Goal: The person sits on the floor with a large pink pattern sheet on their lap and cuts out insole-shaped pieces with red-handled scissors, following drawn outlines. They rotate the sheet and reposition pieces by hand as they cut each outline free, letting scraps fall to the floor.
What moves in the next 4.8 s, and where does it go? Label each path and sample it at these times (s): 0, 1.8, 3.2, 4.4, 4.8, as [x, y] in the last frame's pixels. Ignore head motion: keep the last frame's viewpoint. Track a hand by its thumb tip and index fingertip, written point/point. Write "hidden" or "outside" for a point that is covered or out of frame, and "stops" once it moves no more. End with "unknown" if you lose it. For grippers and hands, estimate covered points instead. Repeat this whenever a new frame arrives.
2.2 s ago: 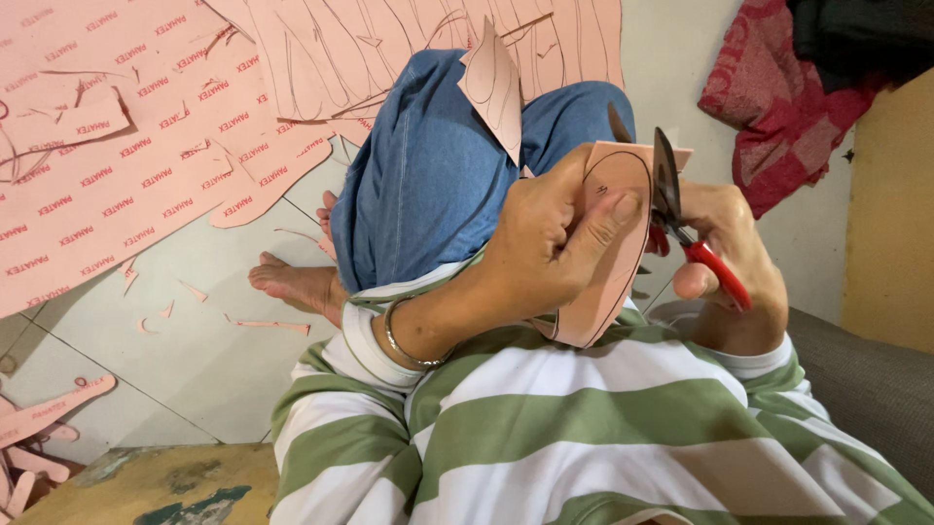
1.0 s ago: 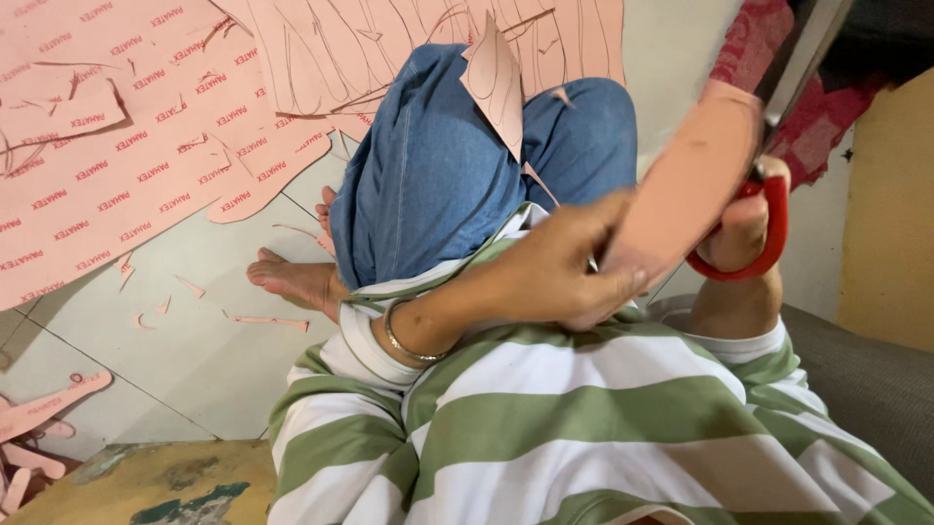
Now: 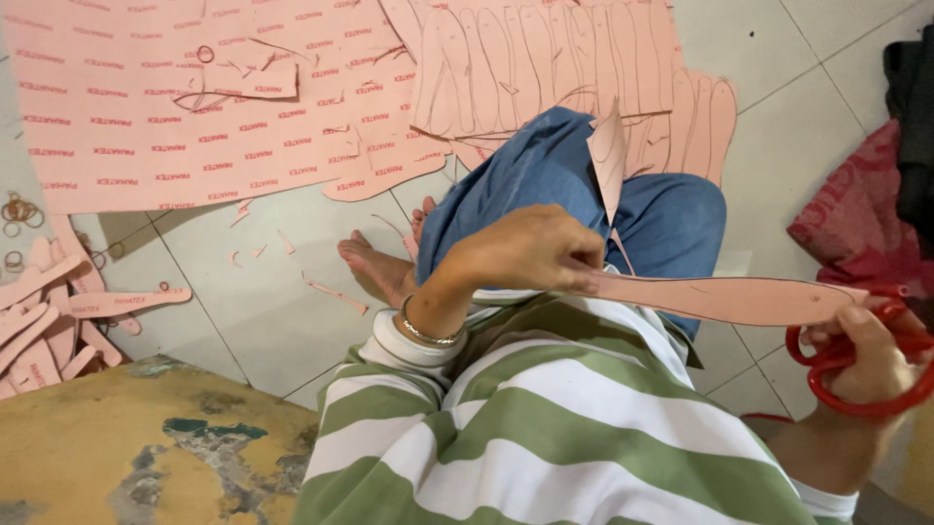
red-handled scissors: [883, 350] [700, 272] [714, 210] [713, 268] [677, 282]
pink insole-shaped piece: [722, 300] [615, 242] [652, 148] [538, 232] [551, 261]
right hand: [844, 320]/[831, 317] [674, 266]/[661, 274] [694, 194]/[680, 191] [704, 290]/[662, 279] [680, 335]/[635, 299]

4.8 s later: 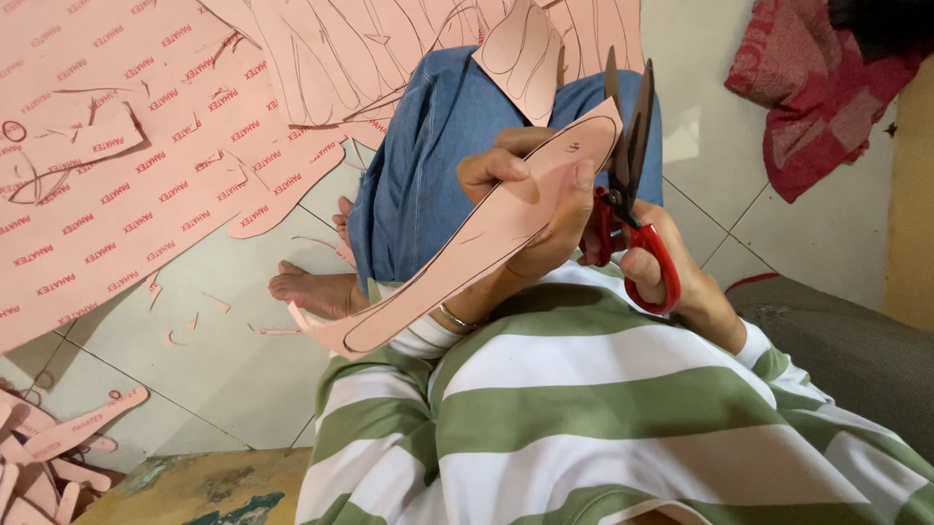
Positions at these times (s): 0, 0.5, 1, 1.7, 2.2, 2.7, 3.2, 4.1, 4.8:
pink insole-shaped piece: [482, 241] [489, 246] [494, 254] [487, 246] [477, 232] [455, 204] [445, 158] [453, 167] [453, 187]
left hand: [587, 169]/[517, 163] [593, 178]/[522, 168] [595, 184]/[527, 174] [589, 180]/[530, 166] [579, 169]/[528, 148] [571, 157]/[530, 127] [548, 131]/[554, 119] [586, 158]/[587, 148] [587, 173]/[586, 161]
right hand: [641, 268]/[589, 230] [646, 274]/[618, 257] [651, 265]/[590, 251] [650, 247]/[606, 258] [650, 246]/[614, 259] [636, 237]/[594, 252] [635, 236]/[598, 246] [658, 256]/[588, 224] [662, 262]/[593, 229]

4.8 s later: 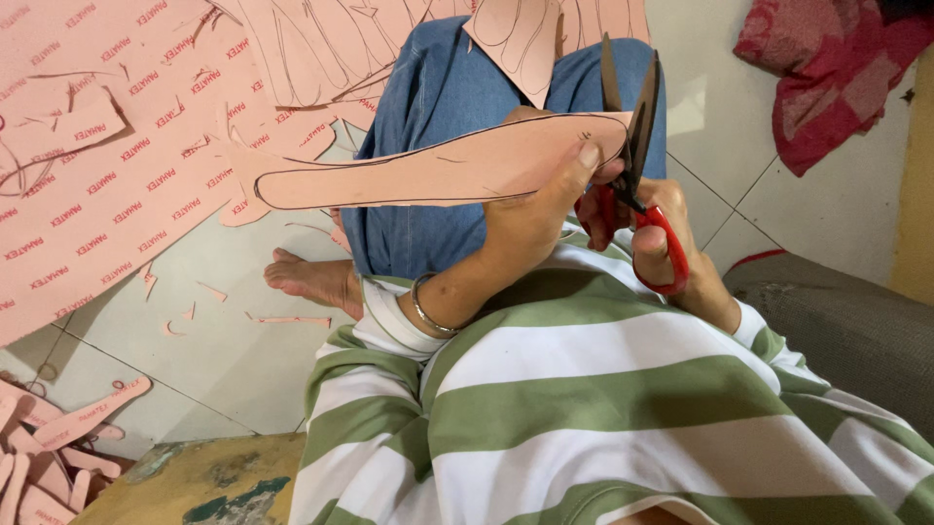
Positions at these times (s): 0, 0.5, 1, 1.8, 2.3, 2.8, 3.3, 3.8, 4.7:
red-handled scissors: [629, 190] [641, 196] [650, 211] [676, 147] [652, 157] [628, 170] [624, 181] [611, 158] [611, 135]
pink insole-shaped piece: [445, 171] [431, 152] [414, 101] [617, 139] [592, 170] [611, 199] [608, 199] [613, 207] [627, 221]
left hand: [585, 152]/[584, 140] [581, 157]/[578, 138] [575, 168]/[575, 151] [588, 272]/[603, 244] [579, 128]/[573, 126] [589, 145]/[586, 146] [586, 142]/[596, 148] [586, 146]/[596, 161] [595, 158]/[604, 174]
right hand: [663, 246]/[592, 210] [691, 248]/[620, 233] [705, 249]/[646, 253] [628, 190]/[629, 195] [633, 193]/[618, 182] [609, 221]/[591, 200] [603, 223]/[596, 218] [601, 225]/[595, 233] [595, 228]/[592, 244]

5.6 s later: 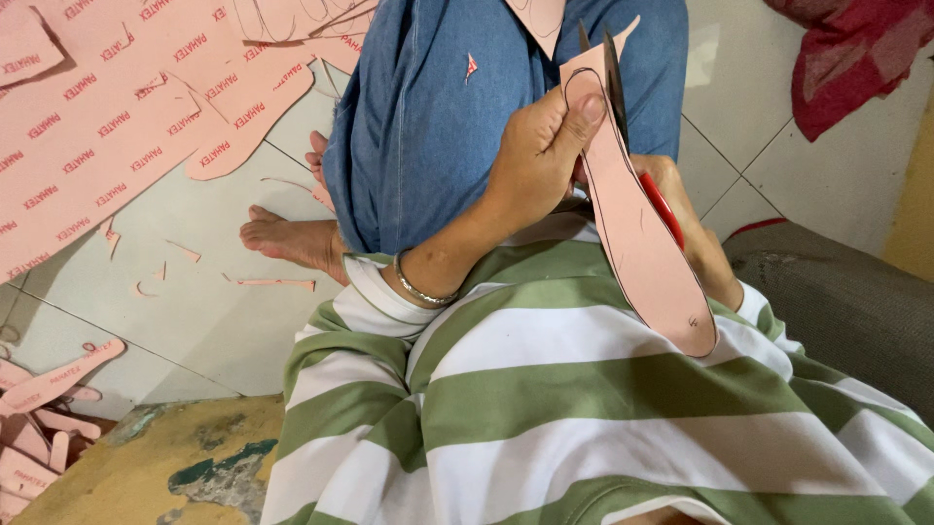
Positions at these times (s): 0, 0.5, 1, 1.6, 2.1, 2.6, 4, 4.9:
red-handled scissors: [625, 139] [607, 103] [628, 137] [699, 89] [667, 141] [661, 142] [669, 139] [675, 124]
pink insole-shaped piece: [628, 219] [629, 212] [631, 233] [568, 130] [595, 172] [592, 177] [604, 184] [550, 160]
left hand: [597, 102]/[603, 127] [589, 100]/[595, 133] [607, 117]/[605, 140] outside [655, 67]/[658, 85] [650, 70]/[646, 100] [645, 91]/[656, 105] [645, 134]/[680, 25]
right hand: [602, 213]/[598, 225] [593, 213]/[590, 221] [602, 164]/[601, 171] [671, 140]/[643, 102] [662, 220]/[631, 154] [680, 236]/[626, 163] [682, 211]/[640, 161] [701, 186]/[619, 154]

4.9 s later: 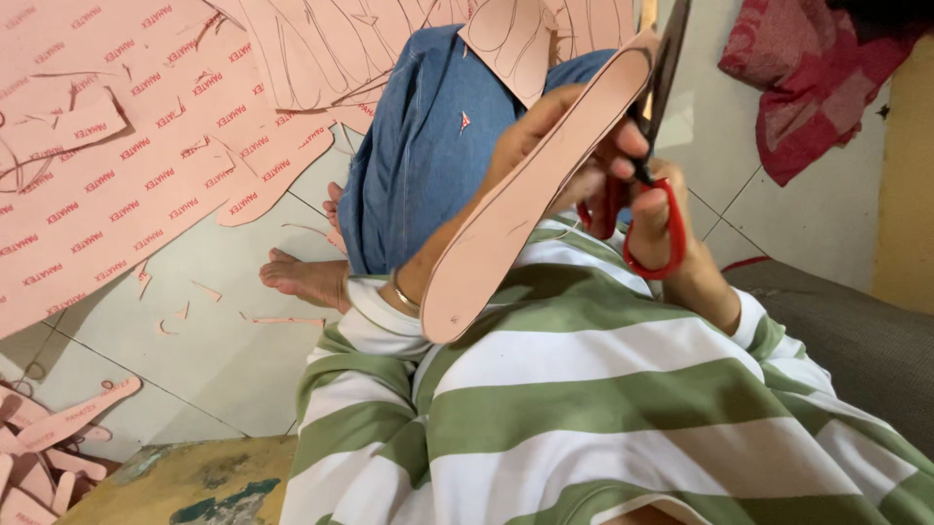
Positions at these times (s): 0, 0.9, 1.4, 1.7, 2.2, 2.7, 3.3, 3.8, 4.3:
red-handled scissors: [642, 163] [603, 181] [614, 186] [629, 200] [613, 202] [606, 201] [617, 182] [610, 185] [615, 161]
pink insole-shaped piece: [533, 190] [457, 217] [444, 214] [415, 208] [381, 89] [403, 73] [493, 68] [566, 92] [438, 75]
left hand: [606, 164]/[629, 83] [580, 127]/[577, 144] [584, 135]/[584, 140] [583, 147]/[571, 154] [566, 125]/[570, 129] [571, 135]/[575, 144] [584, 176]/[582, 173] [568, 144]/[570, 153] [417, 71]/[421, 60]
right hand: [666, 212]/[600, 193] [619, 234]/[588, 218] [636, 236]/[609, 237] [658, 237]/[628, 248] [622, 234]/[611, 255] [622, 236]/[593, 246] [603, 208]/[594, 222] [577, 224]/[583, 223] [604, 175]/[591, 197]

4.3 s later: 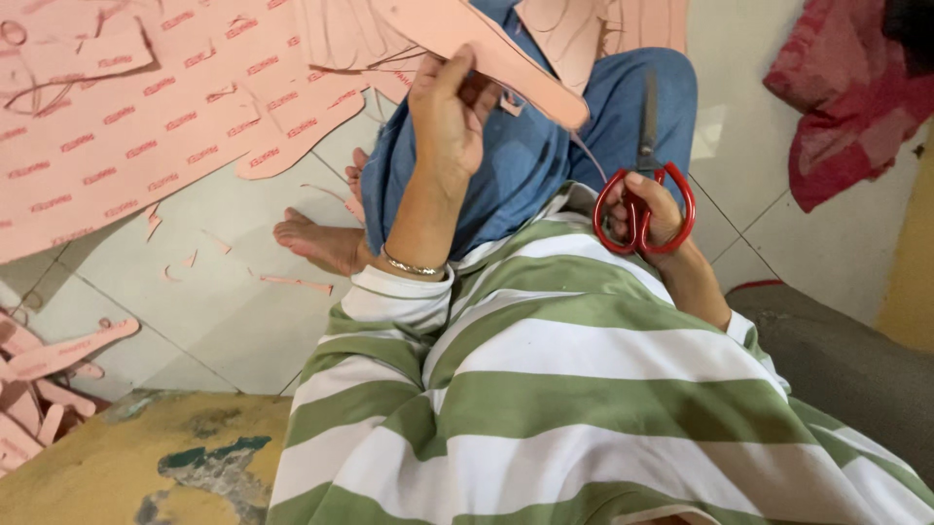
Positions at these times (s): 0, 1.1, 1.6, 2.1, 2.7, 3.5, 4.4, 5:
red-handled scissors: [645, 165] [668, 138] [664, 145] [649, 151] [649, 158] [767, 188] [898, 211] [674, 212]
pink sheet section with drawn outlines: [566, 32] [566, 32] [566, 32] [566, 32] [633, 15] [701, 69] [662, 132] [505, 54]
left hand: [461, 44]/[466, 33] [154, 196]/[123, 156] unknown
right hand: [632, 178]/[615, 198] [657, 144]/[646, 166] [655, 150]/[644, 171] [635, 157]/[620, 177] [649, 165]/[608, 178] [690, 205]/[686, 194] [820, 200]/[835, 187] [655, 257]/[629, 204]

